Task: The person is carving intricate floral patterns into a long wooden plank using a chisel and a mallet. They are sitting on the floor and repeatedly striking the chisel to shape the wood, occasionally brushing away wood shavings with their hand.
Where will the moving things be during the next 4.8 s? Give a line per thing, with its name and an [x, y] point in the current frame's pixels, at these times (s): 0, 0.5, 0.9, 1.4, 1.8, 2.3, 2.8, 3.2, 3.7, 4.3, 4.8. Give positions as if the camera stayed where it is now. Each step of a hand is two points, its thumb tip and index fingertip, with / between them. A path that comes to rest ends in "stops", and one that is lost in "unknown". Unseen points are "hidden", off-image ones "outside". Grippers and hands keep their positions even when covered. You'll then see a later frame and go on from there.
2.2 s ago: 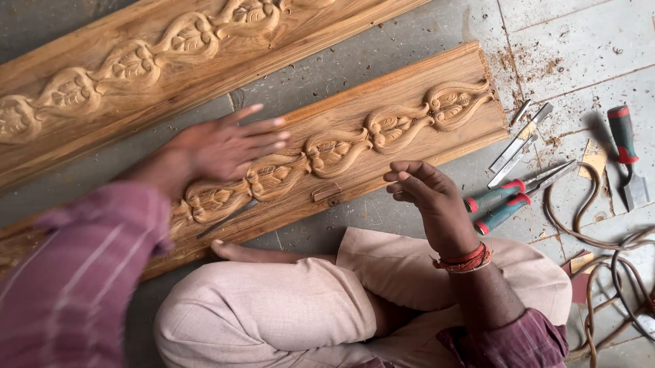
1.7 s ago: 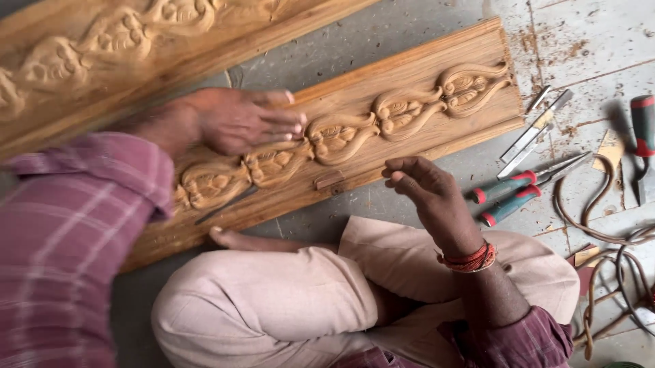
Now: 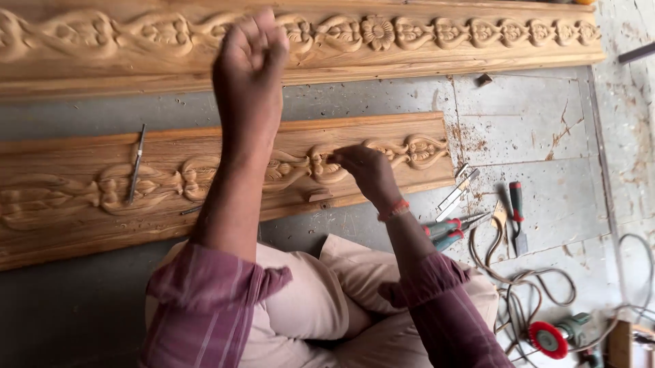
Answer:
small brown sandpaper piece: hidden hidden hidden hidden hidden hidden [307, 141] [378, 213] [380, 208] [381, 202] [381, 202]
thin steel carving chisel: [451, 208] [451, 208] [451, 208] [451, 208] [451, 208] [451, 208] [451, 208] [451, 208] [451, 208] [451, 208] [467, 195]
left hand: [292, 46]/[281, 38] [249, 8]/[258, 33] unknown
right hand: [337, 158]/[334, 152] [302, 135]/[301, 123] [283, 132]/[283, 119] [269, 121]/[267, 114] [286, 130]/[289, 123] [282, 120]/[279, 116] [302, 132]/[304, 134] [364, 198]/[364, 198] [209, 165]/[180, 148] [461, 144]/[463, 138] [460, 185]/[472, 188]

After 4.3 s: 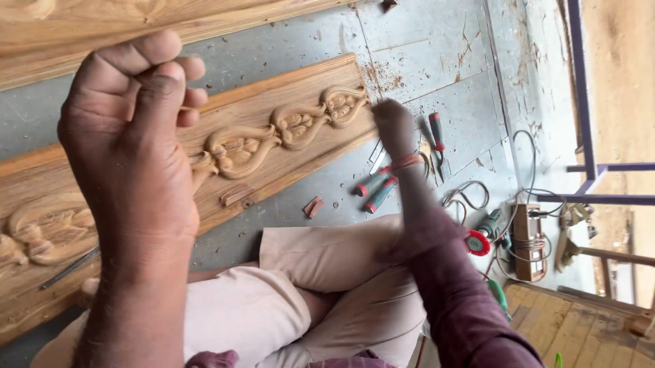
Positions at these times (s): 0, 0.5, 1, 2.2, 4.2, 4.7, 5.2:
thin steel carving chisel: [378, 162] [383, 155] [386, 151] outside outside outside outside
left hand: [180, 73]/[181, 57] [280, 133]/[284, 129] [340, 198]/[336, 197] [352, 167]/[339, 136] [386, 144]/[378, 129] [395, 144]/[388, 137] [397, 149]/[388, 143]
right hand: [368, 118]/[368, 111] [367, 153]/[377, 152] [388, 147]/[389, 148] [103, 173]/[100, 164] [115, 161]/[118, 163] [135, 163]/[129, 166] [142, 159]/[140, 159]

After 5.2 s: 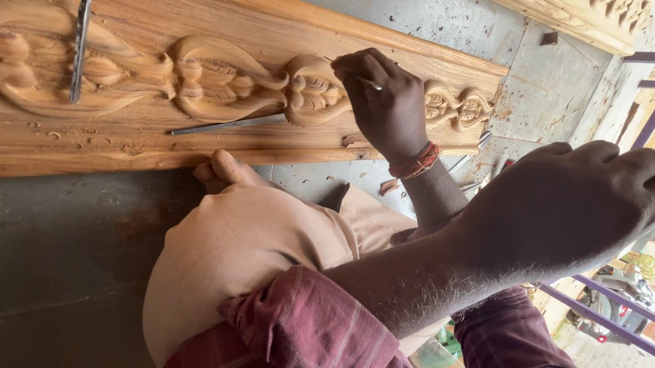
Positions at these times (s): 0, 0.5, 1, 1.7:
thin steel carving chisel: [366, 82] [362, 64] [376, 59] [368, 75]
left hand: [630, 206]/[623, 196] [626, 201]/[620, 185] [627, 206]/[627, 187] [614, 213]/[605, 197]
right hand: [348, 70]/[348, 68] [339, 59]/[337, 63] [352, 57]/[348, 58] [346, 65]/[345, 65]

